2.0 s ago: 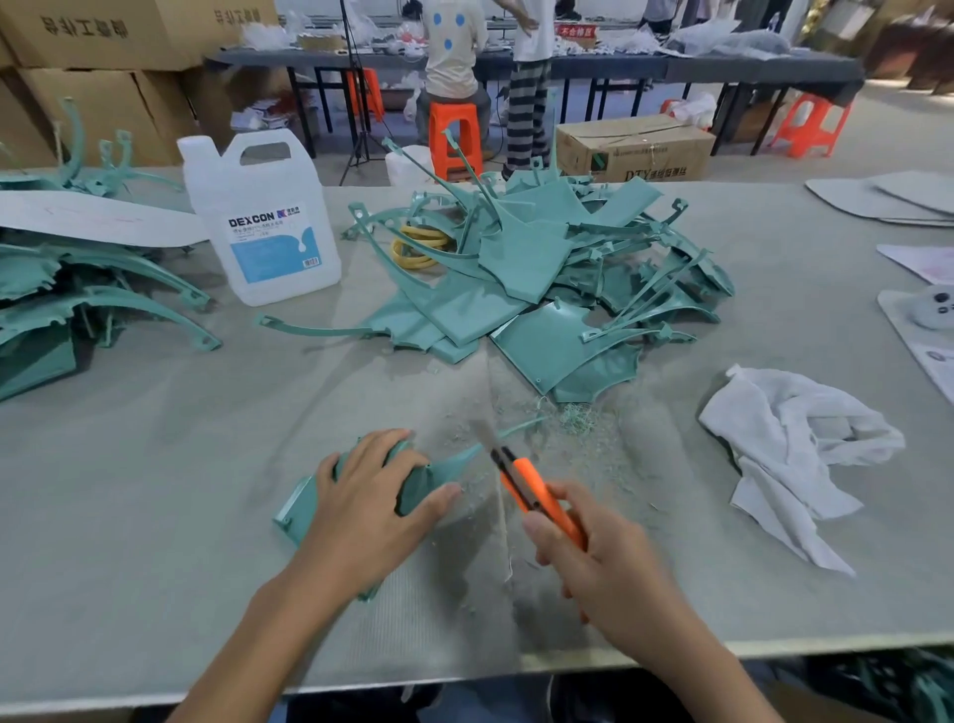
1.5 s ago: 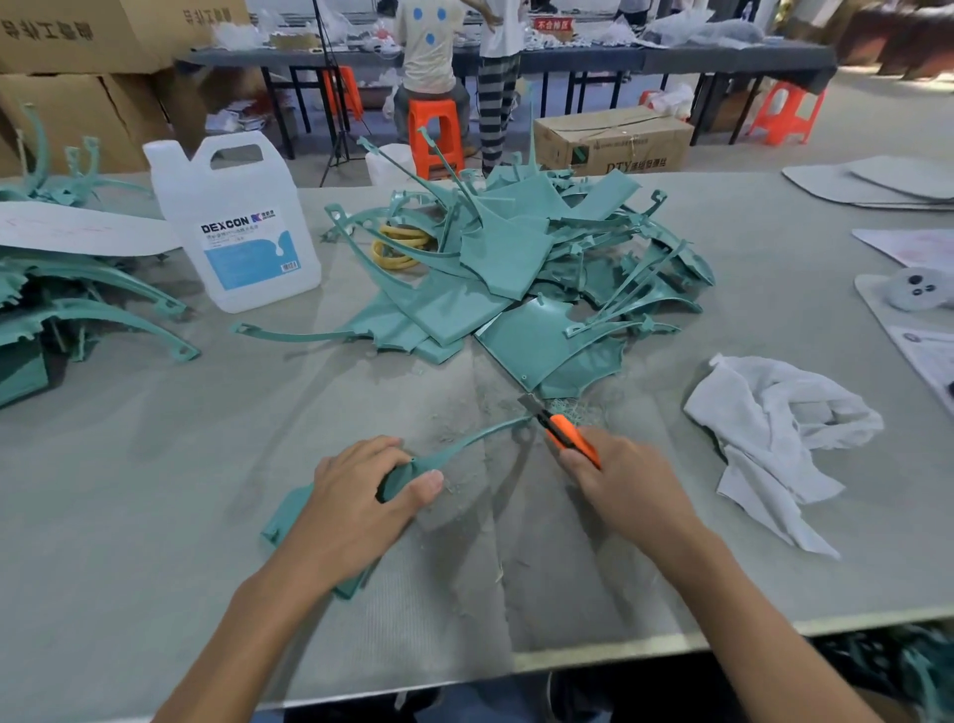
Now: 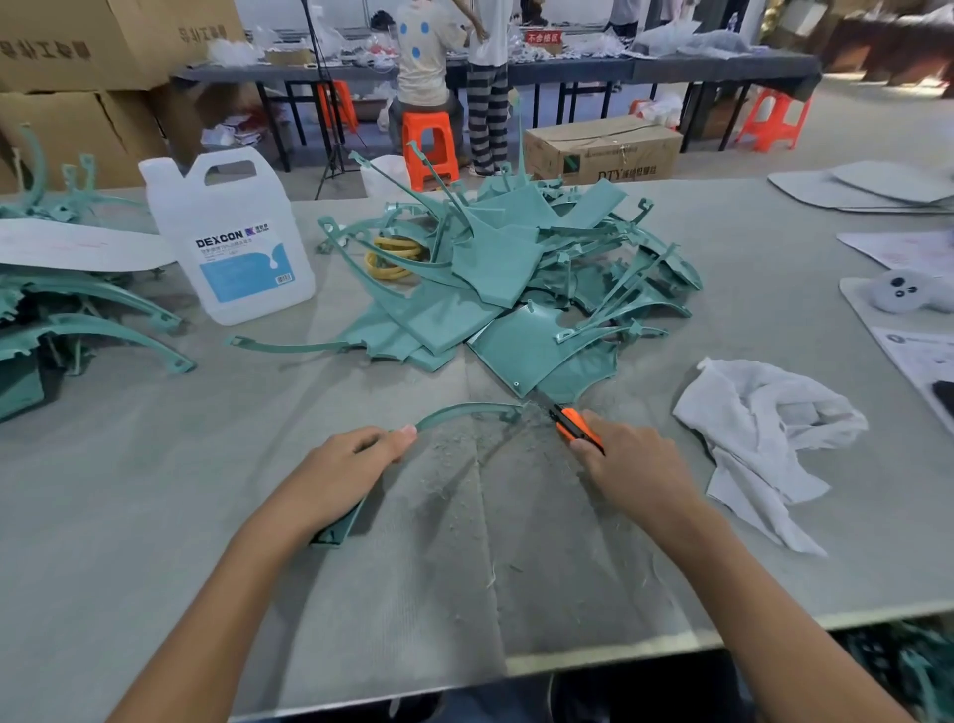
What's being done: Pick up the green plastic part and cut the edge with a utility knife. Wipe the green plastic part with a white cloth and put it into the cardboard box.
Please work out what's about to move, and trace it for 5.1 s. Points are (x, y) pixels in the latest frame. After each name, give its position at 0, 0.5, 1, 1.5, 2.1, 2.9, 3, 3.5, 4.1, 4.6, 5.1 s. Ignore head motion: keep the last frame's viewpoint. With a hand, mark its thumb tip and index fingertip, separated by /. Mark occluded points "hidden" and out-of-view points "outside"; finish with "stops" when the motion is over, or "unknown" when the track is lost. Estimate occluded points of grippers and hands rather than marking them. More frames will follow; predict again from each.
green plastic part with curved arm: (362, 480) (362, 522) (372, 466) (382, 448) (386, 455) (380, 456) (379, 457) (384, 448) (388, 448) (386, 451) (364, 434)
orange utility knife: (578, 431) (601, 471) (584, 464) (491, 471) (467, 446) (458, 466) (453, 475) (530, 384) (496, 400) (491, 415) (564, 461)
left hand: (410, 421)/(403, 455) (309, 550)/(305, 516) (390, 549)/(339, 444) (381, 464)/(375, 434) (380, 470)/(376, 435) (373, 469)/(368, 432) (372, 467)/(372, 433) (374, 470)/(370, 436) (375, 472)/(371, 433) (374, 475)/(370, 437) (358, 455)/(354, 432)
right hand: (579, 436)/(578, 423) (593, 484)/(585, 445) (579, 490)/(566, 458) (497, 507)/(472, 445) (471, 457)/(442, 406) (462, 491)/(440, 439) (461, 501)/(438, 446) (527, 388)/(523, 373) (498, 414)/(475, 379) (498, 430)/(478, 392) (564, 468)/(563, 460)

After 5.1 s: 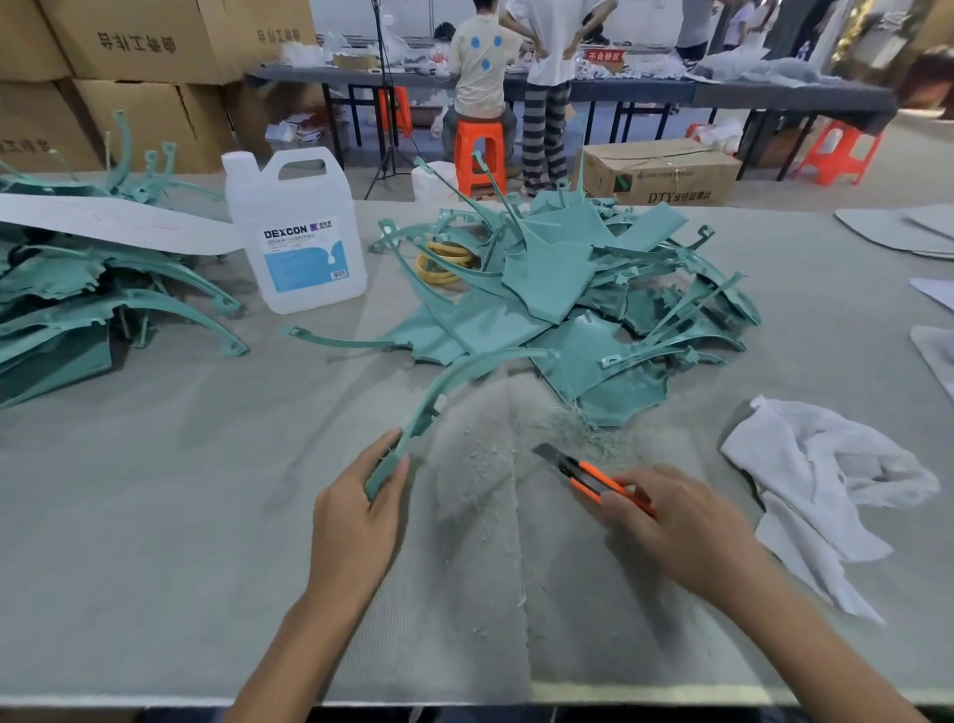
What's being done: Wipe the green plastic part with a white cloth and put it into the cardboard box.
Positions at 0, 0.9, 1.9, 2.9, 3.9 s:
green plastic part with curved arm: (407, 435) (408, 443) (445, 433) (442, 396) (464, 464)
orange utility knife: (604, 486) (641, 519) stops
white cloth: (818, 479) (713, 386) (462, 403) (425, 418) (519, 459)
left hand: (401, 456)/(397, 432) (402, 458)/(422, 440) (440, 418)/(476, 392) (366, 403)/(483, 404) (425, 385)/(410, 401)
right hand: (604, 493)/(601, 485) (731, 339)/(724, 350) (466, 412)/(430, 409) (444, 458)/(415, 416) (527, 413)/(474, 423)

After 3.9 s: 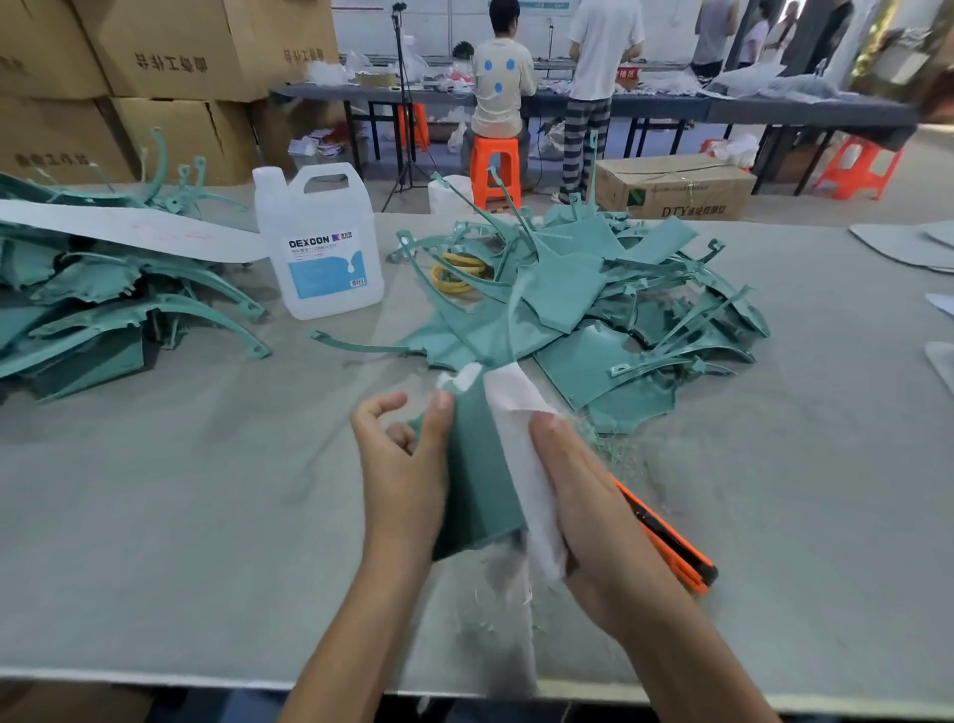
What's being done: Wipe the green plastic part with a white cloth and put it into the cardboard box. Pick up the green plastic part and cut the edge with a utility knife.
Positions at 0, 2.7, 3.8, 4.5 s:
white cloth: (526, 455) (720, 470) (729, 464) (734, 464)
green plastic part with curved arm: (583, 367) (583, 367) (633, 361) (605, 365)
left hand: (439, 386)/(424, 402) (242, 511)/(241, 506) (644, 329)/(647, 332) (664, 430)/(633, 402)
right hand: (535, 413)/(485, 423) (735, 478)/(732, 455) (733, 495)/(725, 472) (730, 495)/(722, 472)

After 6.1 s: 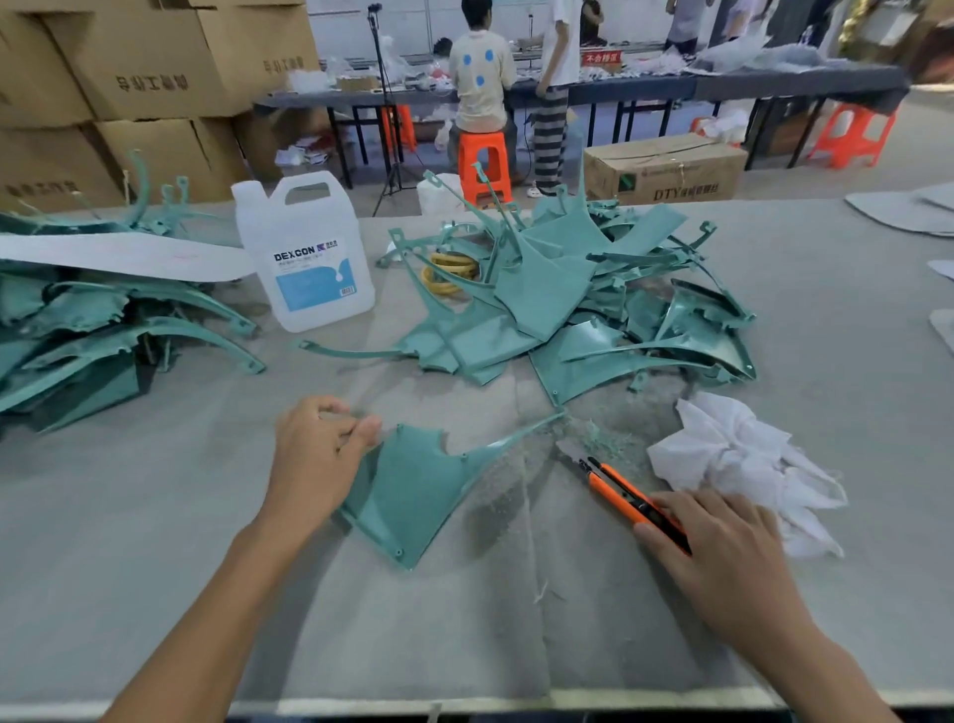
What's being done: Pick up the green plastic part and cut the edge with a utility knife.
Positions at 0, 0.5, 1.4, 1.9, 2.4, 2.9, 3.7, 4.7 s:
orange utility knife: (632, 505) (670, 516) (602, 505) (516, 536) (544, 452) (607, 404) (501, 517) (616, 434)
green plastic part with curved arm: (405, 489) (407, 491) (422, 477) (431, 486) (444, 481) (440, 481) (419, 479) (424, 478)
left hand: (373, 414)/(372, 428) (363, 431)/(360, 461) (418, 493)/(422, 446) (427, 509)/(416, 457) (425, 511)/(418, 456) (419, 507)/(417, 455) (426, 485)/(417, 454) (428, 488)/(418, 453)
right hand: (647, 541)/(660, 519) (669, 548)/(678, 526) (612, 562)/(596, 523) (530, 575)/(511, 536) (551, 470)/(530, 436) (605, 409)/(629, 427) (511, 548)/(489, 506) (621, 442)/(628, 456)

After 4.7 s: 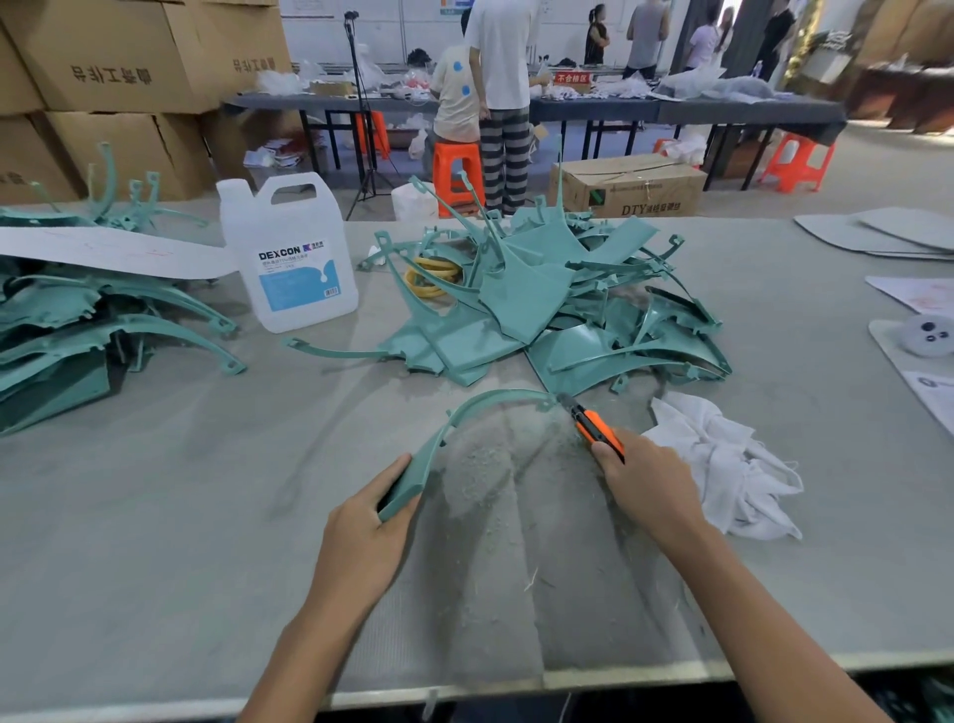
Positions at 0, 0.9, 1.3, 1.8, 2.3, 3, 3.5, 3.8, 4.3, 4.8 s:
orange utility knife: (598, 432) (586, 407) (601, 430) (607, 423) (539, 481) (486, 481) (486, 465) (538, 397) (589, 439) (559, 434)
green plastic part with curved arm: (413, 477) (415, 478) (408, 467) (384, 520) (392, 523) (389, 517) (391, 513) (391, 511) (382, 540) (387, 538)
left hand: (420, 485)/(408, 451) (419, 487)/(408, 455) (413, 475)/(412, 455) (375, 525)/(307, 474) (469, 518)/(422, 456) (457, 511)/(413, 457) (463, 513)/(410, 468) (462, 514)/(409, 482) (490, 425)/(476, 404) (506, 402)/(487, 445)
right hand: (603, 440)/(608, 453) (587, 414)/(598, 432) (603, 435)/(616, 454) (603, 438)/(606, 434) (538, 498)/(533, 468) (487, 483)/(477, 456) (492, 468)/(493, 447) (541, 400)/(534, 378) (578, 453)/(580, 463) (554, 448)/(551, 443)

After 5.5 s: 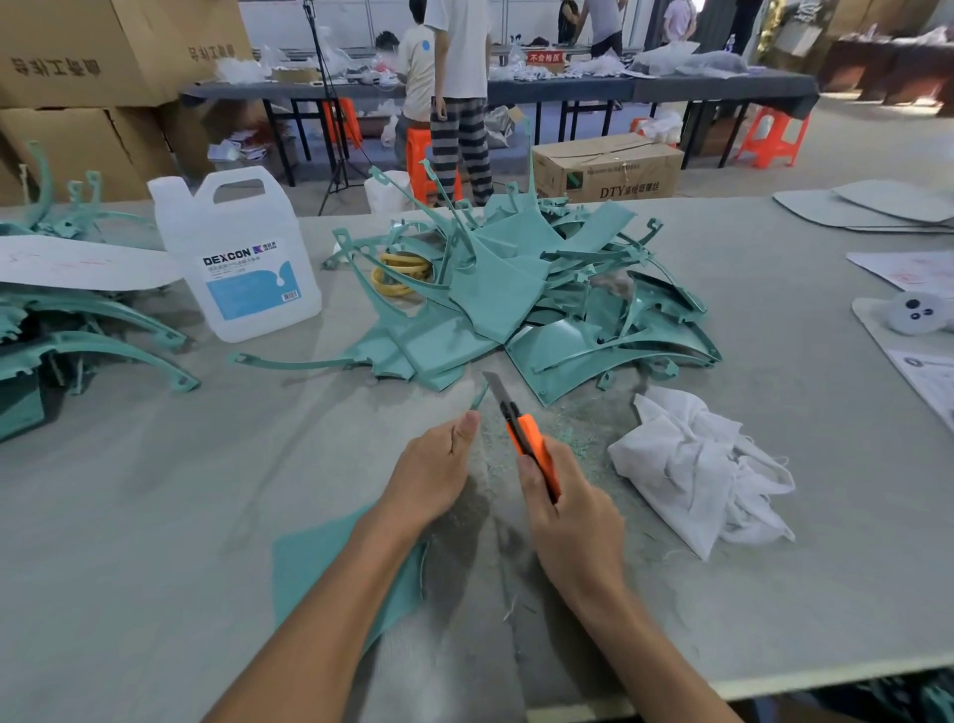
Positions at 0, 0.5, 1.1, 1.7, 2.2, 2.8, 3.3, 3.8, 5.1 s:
orange utility knife: (529, 444) (518, 450) (544, 444) (539, 475) (505, 502) (501, 502) (502, 497) (523, 486) (534, 470)
green plastic part with curved arm: (352, 571) (351, 571) (351, 569) (366, 561) (416, 516) (417, 514) (415, 517) (421, 499) (422, 494)
left hand: (477, 410)/(454, 457) (479, 410)/(456, 460) (477, 411)/(452, 461) (417, 591)/(351, 521) (458, 567)/(388, 480) (460, 572)/(403, 502) (460, 572)/(404, 499) (456, 559)/(418, 464) (455, 537)/(394, 455)
right hand: (528, 459)/(531, 445) (514, 466)/(520, 442) (533, 458)/(542, 441) (533, 489)/(539, 477) (510, 509)/(504, 484) (505, 507)/(496, 477) (504, 506)/(495, 475) (531, 493)/(517, 474) (540, 477)/(532, 465)

